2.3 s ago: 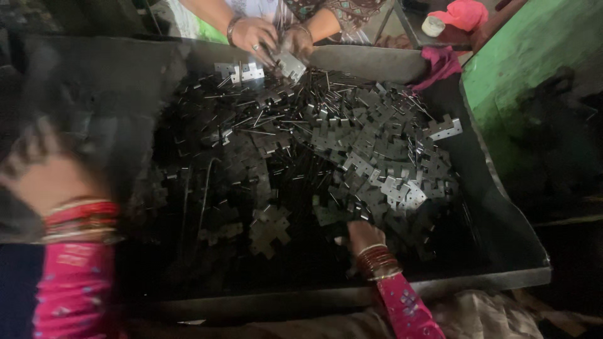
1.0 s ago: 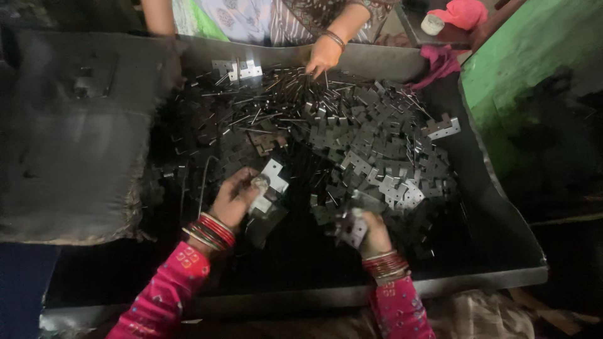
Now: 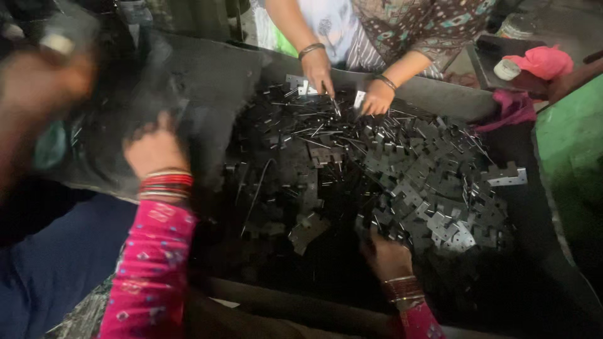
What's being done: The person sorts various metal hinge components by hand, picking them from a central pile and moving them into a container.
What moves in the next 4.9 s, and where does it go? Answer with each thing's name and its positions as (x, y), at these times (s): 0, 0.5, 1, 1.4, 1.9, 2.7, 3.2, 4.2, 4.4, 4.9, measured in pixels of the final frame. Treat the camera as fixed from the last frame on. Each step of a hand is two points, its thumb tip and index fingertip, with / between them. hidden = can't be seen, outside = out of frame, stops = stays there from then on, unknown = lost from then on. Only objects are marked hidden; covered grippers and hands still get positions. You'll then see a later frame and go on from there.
notched steel hinge leaf: (162, 115) (136, 133) hidden hidden hidden hidden hidden hidden hidden hidden
notched steel hinge leaf: (175, 111) (151, 138) hidden hidden hidden hidden hidden hidden hidden hidden
notched steel hinge leaf: hidden hidden (317, 199) (333, 177) (356, 236) (147, 116) (181, 123) stops
notched steel hinge leaf: (367, 231) (446, 224) (378, 233) (437, 230) (364, 236) (164, 112) (194, 129) stops
notched steel hinge leaf: hidden hidden hidden hidden hidden hidden hidden (335, 212) (338, 233) (343, 235)
notched steel hinge leaf: hidden hidden hidden hidden hidden (402, 232) (475, 248) (385, 227) (350, 234) (354, 238)
left hand: (175, 135)/(171, 119) (298, 211)/(295, 212) (314, 226)/(312, 226) (295, 165)/(311, 174) (353, 256)/(347, 225) (176, 128)/(168, 112) (306, 215)/(304, 214) (335, 222)/(336, 205) (341, 241)/(342, 218) (342, 234)/(349, 222)
right hand: (366, 247)/(370, 229) (432, 236)/(439, 220) (371, 245)/(373, 240) (413, 233)/(415, 226) (371, 232)/(360, 231) (387, 232)/(390, 225) (479, 237)/(470, 220) (388, 220)/(374, 218) (351, 227)/(345, 220) (415, 235)/(431, 226)

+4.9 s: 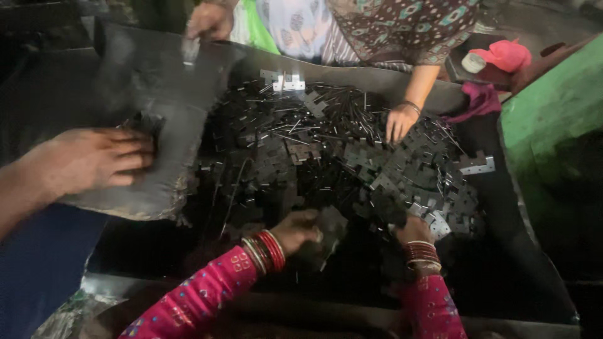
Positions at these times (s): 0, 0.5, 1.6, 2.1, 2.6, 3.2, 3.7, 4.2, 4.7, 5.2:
notched steel hinge leaf: (320, 234) (125, 122) (110, 144) (110, 144) hidden hidden hidden hidden hidden hidden
notched steel hinge leaf: (332, 235) (143, 118) (127, 149) (127, 149) hidden hidden hidden hidden hidden hidden
notched steel hinge leaf: hidden hidden (307, 196) (284, 174) (317, 210) (106, 134) (113, 148) stops
notched steel hinge leaf: hidden (388, 211) hidden (407, 224) (345, 221) (126, 129) (133, 152) stops
notched steel hinge leaf: hidden hidden hidden hidden hidden hidden hidden (298, 195) (285, 171) (323, 217)
notched steel hinge leaf: hidden hidden hidden hidden hidden (388, 216) (415, 220) (346, 222) (396, 230) (357, 219)
left hand: (319, 232)/(326, 219) (153, 139)/(148, 128) (296, 191)/(302, 189) (278, 185)/(278, 170) (308, 224)/(310, 207) (134, 142)/(125, 130) (288, 207)/(295, 192) (290, 196)/(299, 186) (282, 178)/(289, 162) (316, 234)/(320, 217)
right hand: (391, 227)/(405, 217) (385, 224)/(400, 211) (349, 240)/(348, 226) (416, 211)/(408, 208) (345, 227)/(346, 220) (386, 230)/(396, 205) (425, 222)/(420, 207) (335, 232)/(337, 223) (407, 210)/(393, 208) (349, 229)/(355, 217)

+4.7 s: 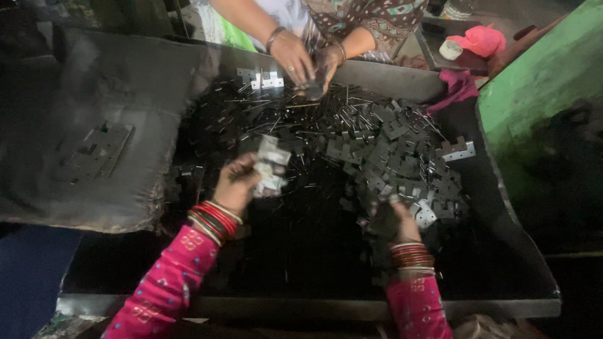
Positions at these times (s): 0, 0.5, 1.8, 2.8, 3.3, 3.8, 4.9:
notched steel hinge leaf: (270, 167) (312, 210) (78, 145) hidden hidden hidden hidden
notched steel hinge leaf: (384, 218) (346, 210) (100, 150) hidden hidden hidden hidden
notched steel hinge leaf: hidden hidden hidden (313, 219) (226, 172) (52, 135) hidden
notched steel hinge leaf: hidden hidden (312, 226) (327, 215) (245, 167) (78, 134) hidden
left hand: (266, 174)/(272, 157) (304, 227)/(308, 210) (250, 210)/(251, 203) (317, 229)/(312, 203) (240, 185)/(242, 166) (70, 140)/(45, 124) (251, 211)/(249, 209)
right hand: (394, 198)/(380, 197) (338, 221)/(344, 209) (307, 229)/(313, 214) (333, 209)/(323, 209) (362, 212)/(371, 194) (363, 212)/(376, 195) (313, 224)/(316, 217)

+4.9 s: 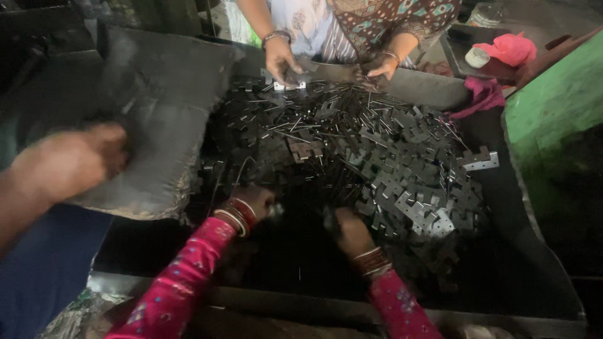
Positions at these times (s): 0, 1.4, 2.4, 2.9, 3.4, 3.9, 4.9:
notched steel hinge leaf: (273, 207) (324, 217) (130, 137) (130, 137) (130, 137) hidden hidden
notched steel hinge leaf: (331, 221) (358, 211) (160, 136) (160, 136) (160, 136) (160, 136) hidden
notched steel hinge leaf: hidden hidden hidden hidden hidden (289, 184) (323, 229)
notched steel hinge leaf: hidden hidden (421, 232) (429, 214) (426, 227) (401, 243) (333, 225)
left hand: (269, 208)/(267, 206) (313, 231)/(317, 217) (263, 241)/(259, 239) (273, 216)/(273, 211) (260, 226)/(259, 225) (277, 177)/(282, 173) (322, 244)/(326, 219)
right hand: (330, 224)/(332, 218) (339, 233)/(334, 219) (441, 245)/(434, 229) (417, 222)/(416, 212) (411, 231)/(418, 220) (417, 226)/(407, 224) (340, 238)/(335, 229)

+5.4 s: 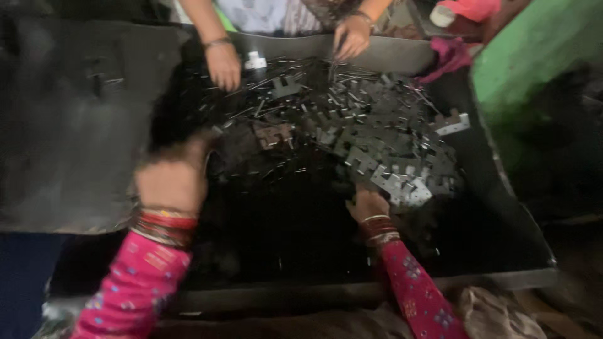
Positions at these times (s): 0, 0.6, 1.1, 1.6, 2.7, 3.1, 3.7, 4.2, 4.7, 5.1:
notched steel hinge leaf: (184, 146) (22, 152) (22, 152) (22, 152) hidden hidden hidden hidden hidden hidden
notched steel hinge leaf: (200, 141) (49, 153) (49, 153) (49, 153) hidden hidden hidden hidden hidden hidden
notched steel hinge leaf: hidden hidden hidden (255, 188) (227, 164) (52, 138) (45, 145) hidden hidden hidden
notched steel hinge leaf: hidden (418, 170) (307, 218) (333, 203) (245, 159) (74, 132) (70, 147) hidden hidden hidden
notched steel hinge leaf: hidden hidden hidden hidden hidden hidden hidden (250, 195) (245, 183) (295, 221)
notched steel hinge leaf: hidden hidden hidden hidden hidden (347, 216) (391, 196) (293, 209) (347, 214) (308, 219)
left hand: (188, 160)/(192, 148) (209, 193)/(210, 192) (222, 213)/(223, 184) (247, 184)/(254, 181) (233, 188)/(238, 164) (72, 146)/(59, 124) (225, 213)/(218, 201) (247, 206)/(259, 185) (232, 174)/(238, 172) (296, 229)/(293, 210)
right hand: (345, 205)/(361, 194) (411, 195)/(403, 180) (305, 224)/(304, 212) (318, 213)/(324, 205) (346, 216)/(358, 199) (335, 219)/(342, 207) (384, 203)/(383, 181) (298, 214)/(296, 207) (356, 193)/(337, 190) (316, 207)/(303, 203)

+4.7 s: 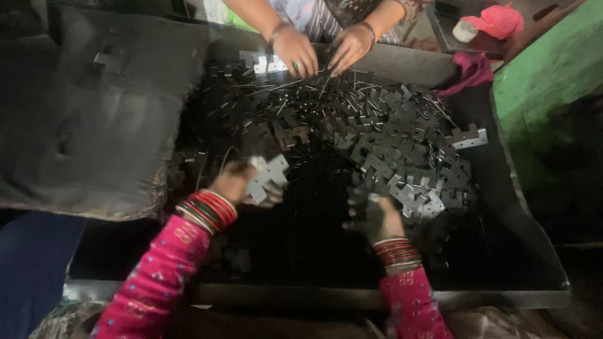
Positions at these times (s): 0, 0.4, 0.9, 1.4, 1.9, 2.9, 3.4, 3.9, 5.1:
notched steel hinge leaf: (267, 179) (314, 219) (206, 109) (68, 139) hidden hidden hidden hidden hidden
notched steel hinge leaf: (366, 217) (327, 219) (227, 118) (81, 122) (81, 122) hidden hidden hidden hidden
notched steel hinge leaf: hidden hidden hidden (390, 216) (430, 212) (387, 216) (359, 217) (355, 224) (332, 211)
left hand: (256, 169)/(260, 168) (314, 227)/(313, 209) (205, 134)/(204, 116) (159, 148)/(142, 133) (248, 249)/(246, 240) (250, 238)/(236, 230) (244, 233)/(221, 218) (238, 234)/(227, 228) (291, 219)/(285, 205)
right hand: (375, 196)/(356, 192) (335, 207)/(322, 202) (367, 235)/(382, 230) (378, 220)/(382, 204) (427, 214)/(419, 194) (387, 204)/(385, 197) (347, 218)/(352, 220) (349, 218)/(346, 219) (326, 213)/(321, 212)

